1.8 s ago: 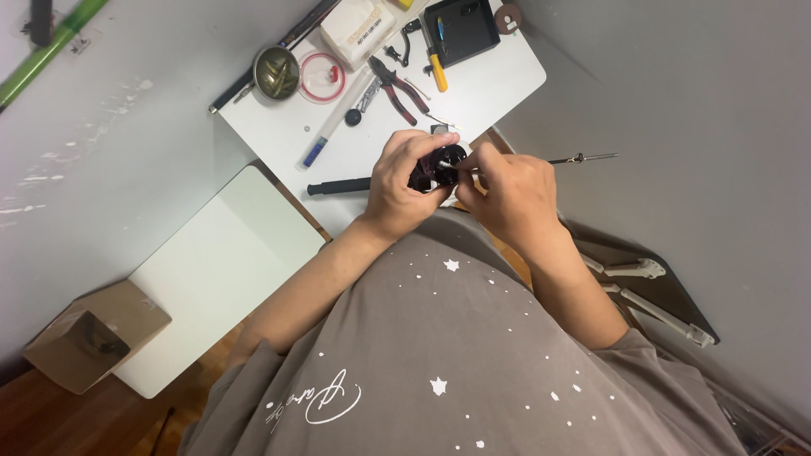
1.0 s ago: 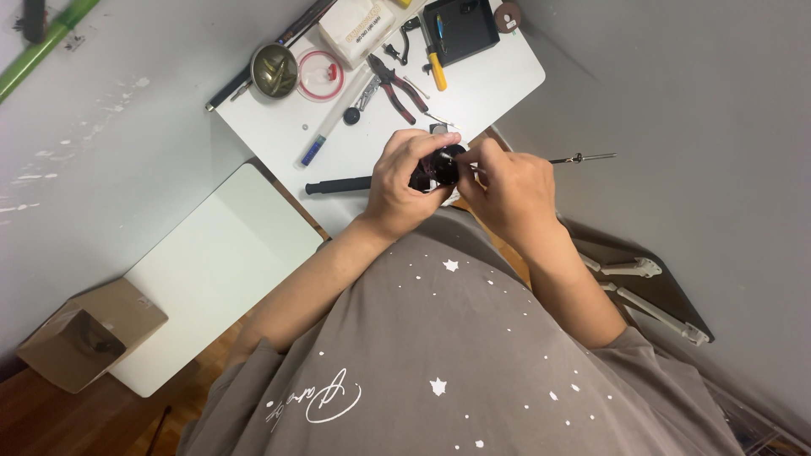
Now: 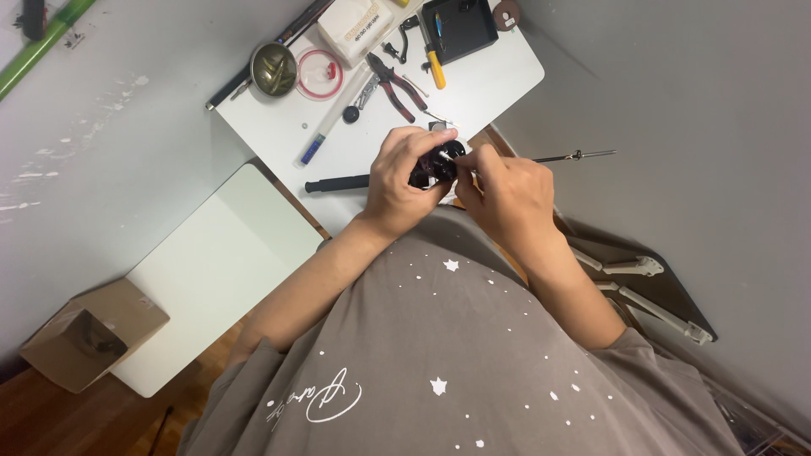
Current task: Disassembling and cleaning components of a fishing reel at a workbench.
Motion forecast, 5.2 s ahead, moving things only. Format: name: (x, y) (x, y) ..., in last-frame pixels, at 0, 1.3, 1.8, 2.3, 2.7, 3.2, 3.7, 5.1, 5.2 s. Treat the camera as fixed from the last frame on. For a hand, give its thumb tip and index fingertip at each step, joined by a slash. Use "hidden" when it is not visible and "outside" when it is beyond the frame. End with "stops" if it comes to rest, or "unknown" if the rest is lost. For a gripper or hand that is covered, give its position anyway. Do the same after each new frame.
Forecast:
purple and black reel spool with red line: (436, 163) (436, 163) (411, 125) (435, 148) (436, 151) (439, 157) (434, 161) (427, 153) (431, 154)
cotton swab: (457, 163) (457, 171) (483, 154) (459, 164) (462, 154) (458, 167) (461, 155) (460, 176) (456, 177)
left hand: (451, 174)/(452, 133) (446, 174)/(453, 135) (384, 122)/(390, 91) (407, 130)/(434, 126) (413, 133)/(440, 132) (417, 134)/(442, 136) (410, 134)/(448, 146) (411, 134)/(426, 132) (416, 136)/(429, 134)
right hand: (464, 170)/(469, 166) (453, 174)/(461, 169) (483, 153)/(486, 149) (455, 164)/(458, 156) (468, 159)/(467, 151) (460, 170)/(463, 165) (470, 161)/(469, 153) (463, 181)/(468, 172) (458, 181)/(460, 172)

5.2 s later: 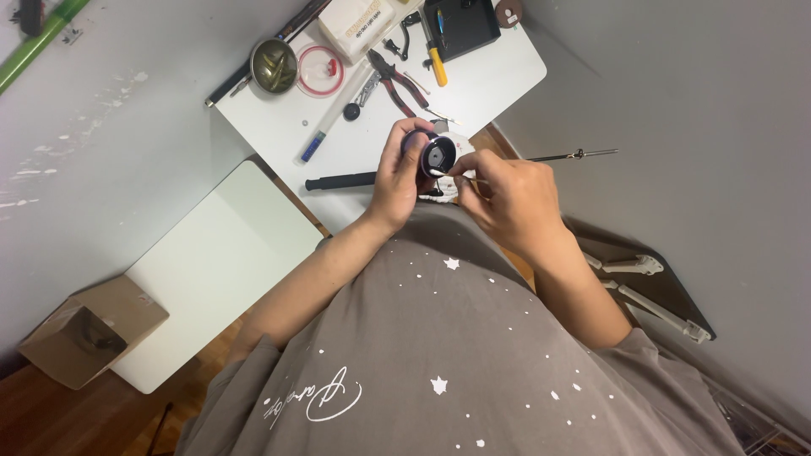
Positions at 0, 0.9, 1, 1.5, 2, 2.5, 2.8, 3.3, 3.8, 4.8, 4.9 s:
purple and black reel spool with red line: (432, 153) (436, 155) (436, 155) (432, 156) (427, 154) (417, 157) (418, 156) (430, 153) (434, 162) (384, 160) (377, 164)
cotton swab: (457, 176) (463, 161) (457, 173) (469, 171) (469, 167) (468, 169) (466, 170) (478, 166) (487, 156) (485, 120) (488, 117)
left hand: (417, 135)/(430, 133) (428, 137)/(439, 135) (424, 136)/(435, 135) (417, 134)/(431, 136) (412, 133)/(429, 135) (423, 144)/(420, 133) (428, 147)/(421, 134) (440, 154)/(429, 126) (446, 180)/(434, 136) (394, 166)/(380, 139) (385, 167)/(373, 145)
right hand: (459, 180)/(461, 171) (466, 163)/(467, 155) (458, 175)/(461, 168) (471, 173)/(476, 168) (472, 168)/(479, 162) (475, 173)/(478, 165) (472, 176)/(476, 169) (483, 166)/(486, 162) (490, 153)/(492, 149) (493, 116)/(493, 123) (489, 109)/(487, 125)

